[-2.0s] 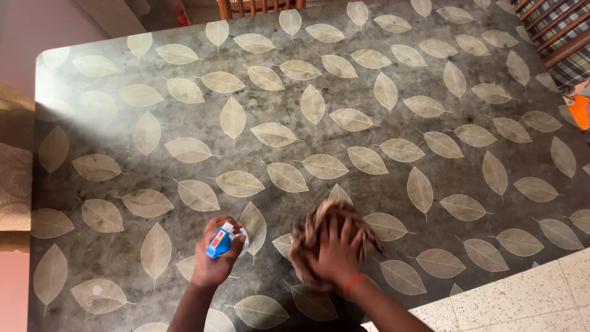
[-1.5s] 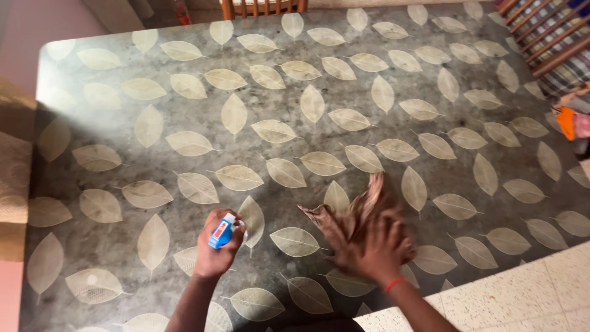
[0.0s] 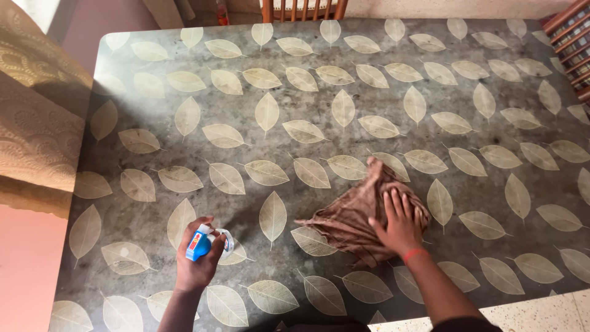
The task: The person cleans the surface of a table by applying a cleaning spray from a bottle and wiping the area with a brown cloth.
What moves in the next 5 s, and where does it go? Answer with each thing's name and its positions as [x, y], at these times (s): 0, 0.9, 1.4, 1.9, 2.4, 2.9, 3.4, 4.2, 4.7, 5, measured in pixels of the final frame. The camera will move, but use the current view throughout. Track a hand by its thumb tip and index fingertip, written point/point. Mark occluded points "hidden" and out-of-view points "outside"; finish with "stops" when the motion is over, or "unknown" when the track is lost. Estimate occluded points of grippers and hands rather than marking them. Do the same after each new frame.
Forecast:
spray bottle with blue trigger head: [201, 243] [161, 302] [137, 281] [82, 258] [79, 267] [80, 264] [108, 255] [245, 226] [251, 218] [255, 219]
brown cloth: [367, 216] [354, 251] [246, 227] [217, 249] [246, 173] [194, 195] [267, 246] [346, 229] [351, 171] [340, 237]
left hand: [224, 239]/[215, 225] [179, 300]/[174, 287] [155, 274]/[145, 263] [103, 249]/[95, 241] [102, 253]/[94, 246] [105, 252]/[96, 244] [126, 247]/[119, 241] [258, 215]/[252, 210] [265, 209]/[260, 203] [270, 216]/[263, 206]
right hand: [365, 221]/[379, 194] [336, 272]/[346, 247] [232, 231]/[236, 201] [202, 271]/[207, 243] [245, 174]/[257, 156] [178, 198]/[194, 178] [247, 263]/[261, 229] [336, 255]/[339, 222] [350, 179]/[368, 151] [327, 245]/[328, 228]

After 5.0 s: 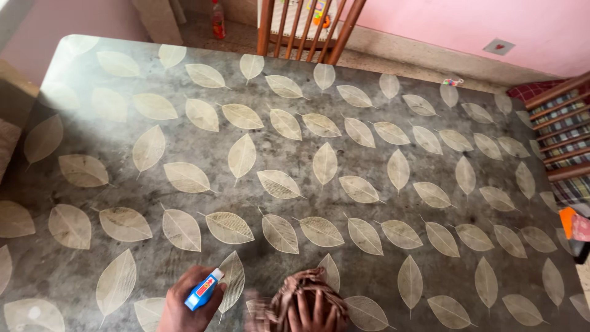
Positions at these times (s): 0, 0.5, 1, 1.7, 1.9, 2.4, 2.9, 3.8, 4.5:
spray bottle with blue trigger head: [204, 290] [245, 304] [277, 311] [220, 295] [216, 300] [216, 300] [196, 301] [267, 316] [300, 319]
brown cloth: [302, 304] [386, 285] [377, 306] [349, 209] [349, 257] [331, 180] [267, 280] [367, 309] [360, 313]
left hand: [223, 286]/[217, 273] [258, 309]/[250, 292] [288, 313]/[279, 304] [237, 283]/[228, 278] [235, 281]/[226, 278] [235, 282]/[224, 277] [217, 282]/[206, 279] [284, 303]/[269, 290] [317, 312]/[304, 293]
right hand: [287, 311]/[291, 291] [377, 289]/[405, 259] [359, 316]/[372, 278] [342, 200]/[366, 177] [322, 263]/[341, 228] [331, 180]/[353, 156] [268, 316]/[262, 267] [378, 313]/[392, 283] outside/[372, 300]

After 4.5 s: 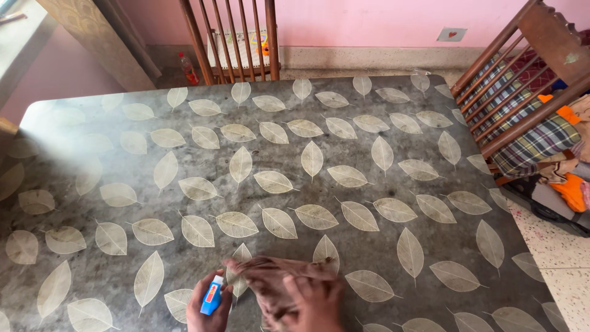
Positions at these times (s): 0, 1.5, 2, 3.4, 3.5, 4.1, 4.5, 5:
spray bottle with blue trigger head: [212, 296] [229, 299] [233, 292] [280, 317] [282, 315] [223, 304] [215, 305] [230, 301]
brown cloth: [284, 290] [331, 292] [354, 270] [432, 287] [444, 297] [323, 305] [369, 258] [454, 276]
left hand: [230, 289]/[218, 273] [243, 296]/[236, 282] [247, 290]/[240, 276] [285, 318]/[288, 311] [284, 320]/[289, 307] [237, 306]/[234, 292] [231, 305]/[228, 294] [247, 302]/[242, 289]
right hand: [286, 319]/[298, 278] [334, 301]/[339, 273] [326, 286]/[339, 253] [411, 299]/[429, 274] [433, 301]/[452, 278] [320, 326]/[316, 291] [325, 265]/[352, 244] [426, 276]/[447, 257]

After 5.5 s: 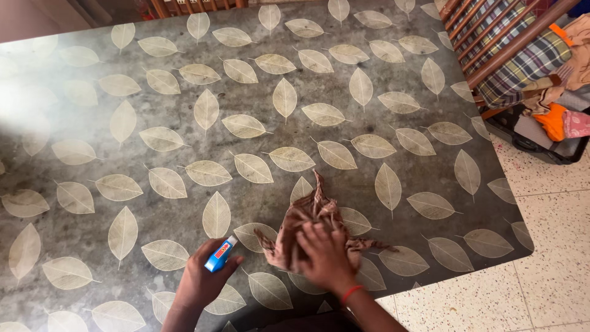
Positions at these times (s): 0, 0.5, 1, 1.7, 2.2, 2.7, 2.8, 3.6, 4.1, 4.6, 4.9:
spray bottle with blue trigger head: [219, 255] [220, 252] [223, 250] [216, 257] [215, 262] [212, 265] [211, 266] [198, 265] [202, 257] [202, 256] [199, 249]
brown cloth: [312, 232] [369, 213] [416, 217] [421, 228] [326, 250] [341, 222] [315, 247] [316, 252] [362, 229] [417, 220] [324, 233]
left hand: [241, 260]/[227, 243] [239, 258]/[227, 241] [242, 255]/[230, 236] [236, 261]/[224, 242] [236, 265]/[224, 247] [233, 268]/[220, 249] [232, 269]/[219, 251] [219, 252]/[208, 244] [221, 245]/[211, 238] [221, 245]/[210, 239] [218, 239]/[208, 233]
right hand: [302, 258]/[305, 229] [330, 225]/[334, 210] [395, 221]/[415, 199] [398, 229]/[418, 204] [325, 271]/[324, 243] [312, 242]/[322, 215] [296, 275]/[295, 240] [311, 275]/[309, 243] [323, 243]/[336, 224] [401, 221]/[424, 202] [295, 253]/[303, 230]

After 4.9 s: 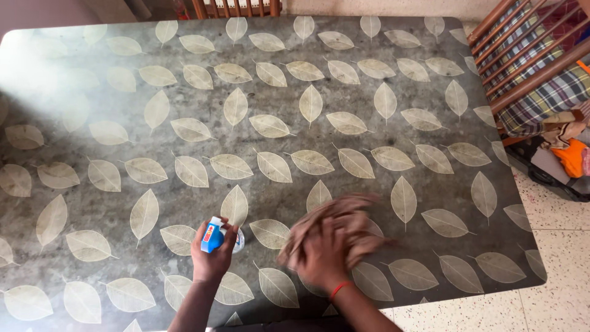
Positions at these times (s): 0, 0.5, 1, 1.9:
spray bottle with blue trigger head: [216, 236] [194, 225] [185, 228] [79, 225]
brown cloth: [334, 235] [395, 212] [298, 247] [247, 264]
left hand: [235, 228]/[225, 222] [214, 215]/[202, 210] [202, 218]/[192, 213] [101, 215]/[92, 210]
right hand: [303, 252]/[313, 231] [374, 213]/[397, 199] [303, 264]/[302, 232] [243, 272]/[251, 246]

